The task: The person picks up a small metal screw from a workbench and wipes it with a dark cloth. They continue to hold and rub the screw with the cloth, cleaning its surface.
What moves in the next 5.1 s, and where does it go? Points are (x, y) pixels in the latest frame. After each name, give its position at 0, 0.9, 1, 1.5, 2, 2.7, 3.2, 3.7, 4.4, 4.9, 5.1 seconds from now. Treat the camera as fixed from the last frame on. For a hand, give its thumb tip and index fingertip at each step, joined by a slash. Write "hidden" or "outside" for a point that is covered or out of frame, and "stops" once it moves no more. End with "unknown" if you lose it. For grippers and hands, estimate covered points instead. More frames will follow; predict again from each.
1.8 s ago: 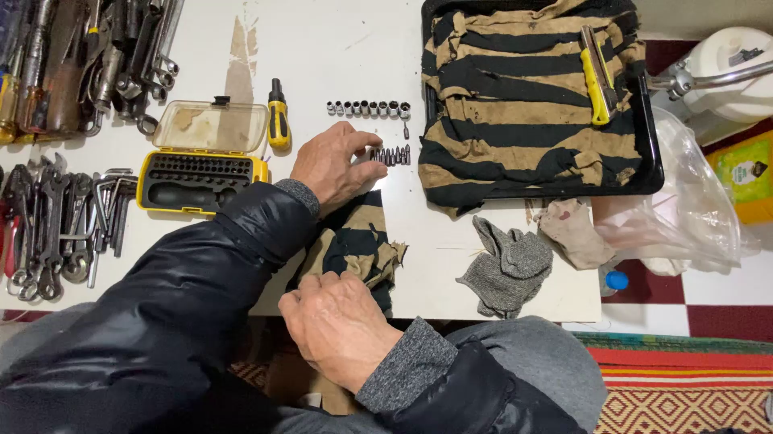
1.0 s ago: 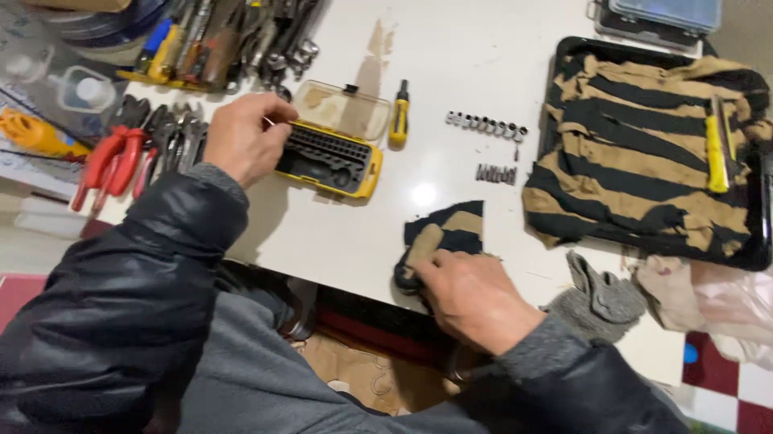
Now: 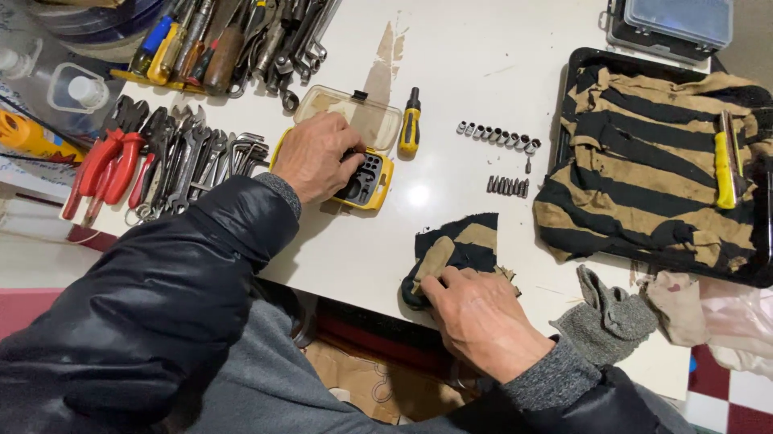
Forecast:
black and tan striped rag: (457, 251) (460, 251) (461, 250) (456, 247) (459, 251) (469, 255) (471, 255) (475, 246) (473, 249) (475, 244) (463, 237)
small metal screw bit: hidden hidden hidden (426, 198) (438, 211) (453, 228) (458, 235) (461, 242) (467, 223) stops
left hand: (360, 153)/(356, 146) (366, 144)/(358, 148) (363, 139)/(358, 146) (421, 186)/(428, 188) (438, 227)/(439, 228) (444, 224)/(453, 224) (452, 241)/(467, 229) (456, 245)/(462, 238) (460, 226)/(466, 225) (461, 223)/(467, 220) (457, 233)/(464, 230)
right hand: (455, 306)/(436, 295) (456, 309)/(437, 295) (459, 309)/(436, 290) (478, 229)/(471, 219) (463, 240)/(461, 230) (485, 226)/(486, 209) (475, 230)/(477, 220) (475, 235)/(474, 230) (486, 225)/(491, 212) (492, 224)/(500, 212) (475, 235)/(469, 225)

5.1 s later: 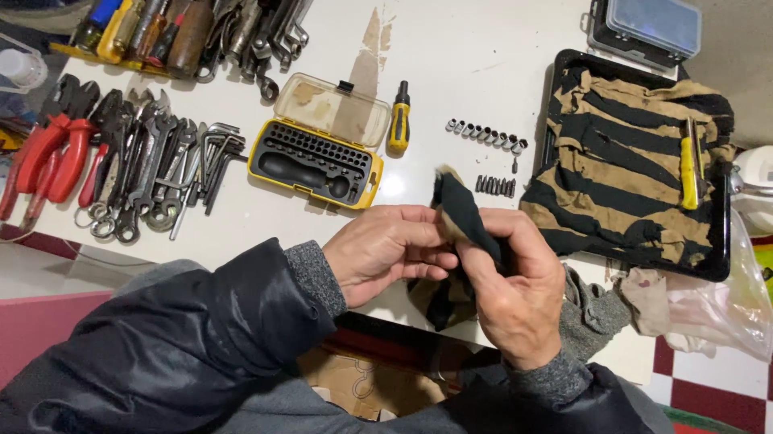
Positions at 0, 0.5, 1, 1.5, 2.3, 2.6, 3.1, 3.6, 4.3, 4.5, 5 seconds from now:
black and tan striped rag: (457, 241) (456, 240) (463, 252) (460, 247) (463, 257) (455, 258) (452, 265) (454, 267) (456, 268) (447, 266) (460, 265)
left hand: (448, 236)/(454, 232) (453, 227)/(457, 226) (452, 225)/(458, 226) (446, 223)/(458, 220) (452, 231)/(458, 226) (443, 224)/(455, 216) (443, 223)/(455, 215) (451, 232)/(460, 226) (453, 237)/(461, 231) (438, 236)/(454, 222) (450, 225)/(460, 220)
right hand: (470, 240)/(464, 230) (469, 237)/(467, 224) (482, 229)/(488, 217) (471, 236)/(475, 217) (479, 228)/(485, 213) (464, 241)/(474, 207) (462, 245)/(480, 233) (471, 235)/(477, 227) (473, 235)/(480, 231) (455, 248)/(455, 241) (475, 232)/(480, 220)

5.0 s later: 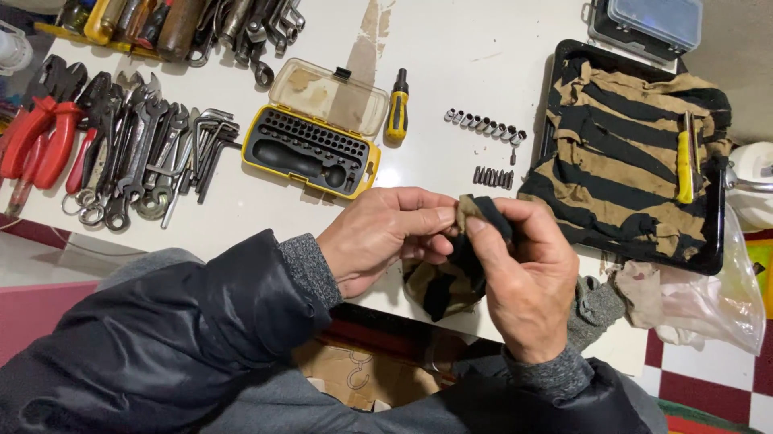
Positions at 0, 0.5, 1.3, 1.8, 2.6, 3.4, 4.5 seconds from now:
left hand: (449, 216)/(459, 211) (446, 216)/(459, 207) (456, 234)/(470, 222) (453, 227)/(462, 219) (451, 242)/(457, 234) (450, 235)/(455, 226) (449, 247)/(456, 241)
right hand: (475, 223)/(480, 211) (464, 234)/(473, 225) (476, 223)/(483, 212) (473, 229)/(481, 211) (469, 229)/(470, 220) (476, 228)/(488, 213) (469, 236)/(472, 222)

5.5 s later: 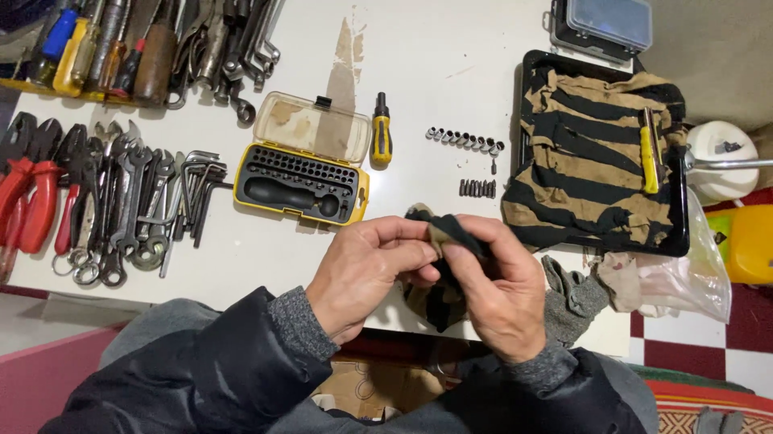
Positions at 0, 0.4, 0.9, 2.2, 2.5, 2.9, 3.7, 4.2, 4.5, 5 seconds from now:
left hand: (432, 251)/(440, 237) (431, 246)/(436, 230) (444, 250)/(446, 238) (446, 258)/(445, 258) (440, 254)/(448, 243) (444, 252)/(445, 239) (440, 255)/(449, 244) (442, 258)/(449, 249) (440, 250)/(448, 243) (442, 246)/(449, 236)
right hand: (455, 247)/(454, 225) (465, 225)/(468, 213) (469, 230)/(473, 218) (459, 240)/(458, 227) (459, 242)/(457, 229) (472, 231)/(476, 216) (456, 241)/(456, 228) (460, 240)/(459, 228) (453, 243)/(458, 226) (455, 235)/(458, 220)

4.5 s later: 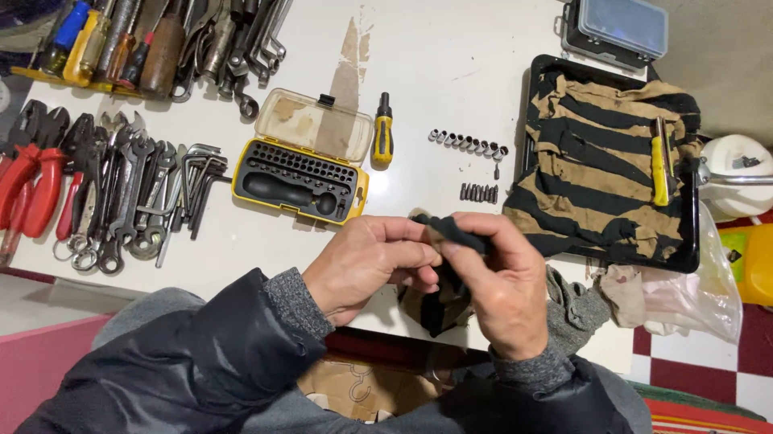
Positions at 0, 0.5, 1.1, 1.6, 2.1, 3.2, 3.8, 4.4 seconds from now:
left hand: (434, 252)/(443, 246) (436, 248)/(444, 238) (427, 238)/(435, 245) (424, 240)/(428, 245) (428, 238)/(432, 245) (435, 249)/(443, 248) (427, 241)/(438, 238) (432, 248)/(440, 247)

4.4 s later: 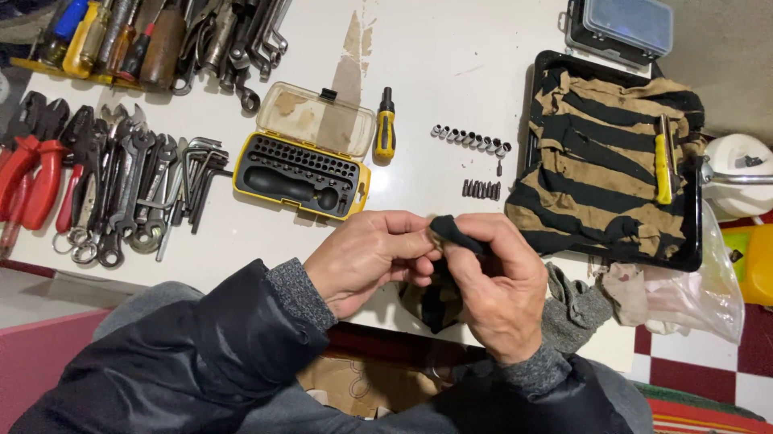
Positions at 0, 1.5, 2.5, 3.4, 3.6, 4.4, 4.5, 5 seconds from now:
right hand: (459, 245)/(450, 232) (466, 245)/(462, 228) (460, 246)/(458, 229) (471, 233)/(471, 221) (460, 245)/(453, 231) (456, 244)/(453, 233) (463, 247)/(460, 231) (464, 244)/(464, 234)

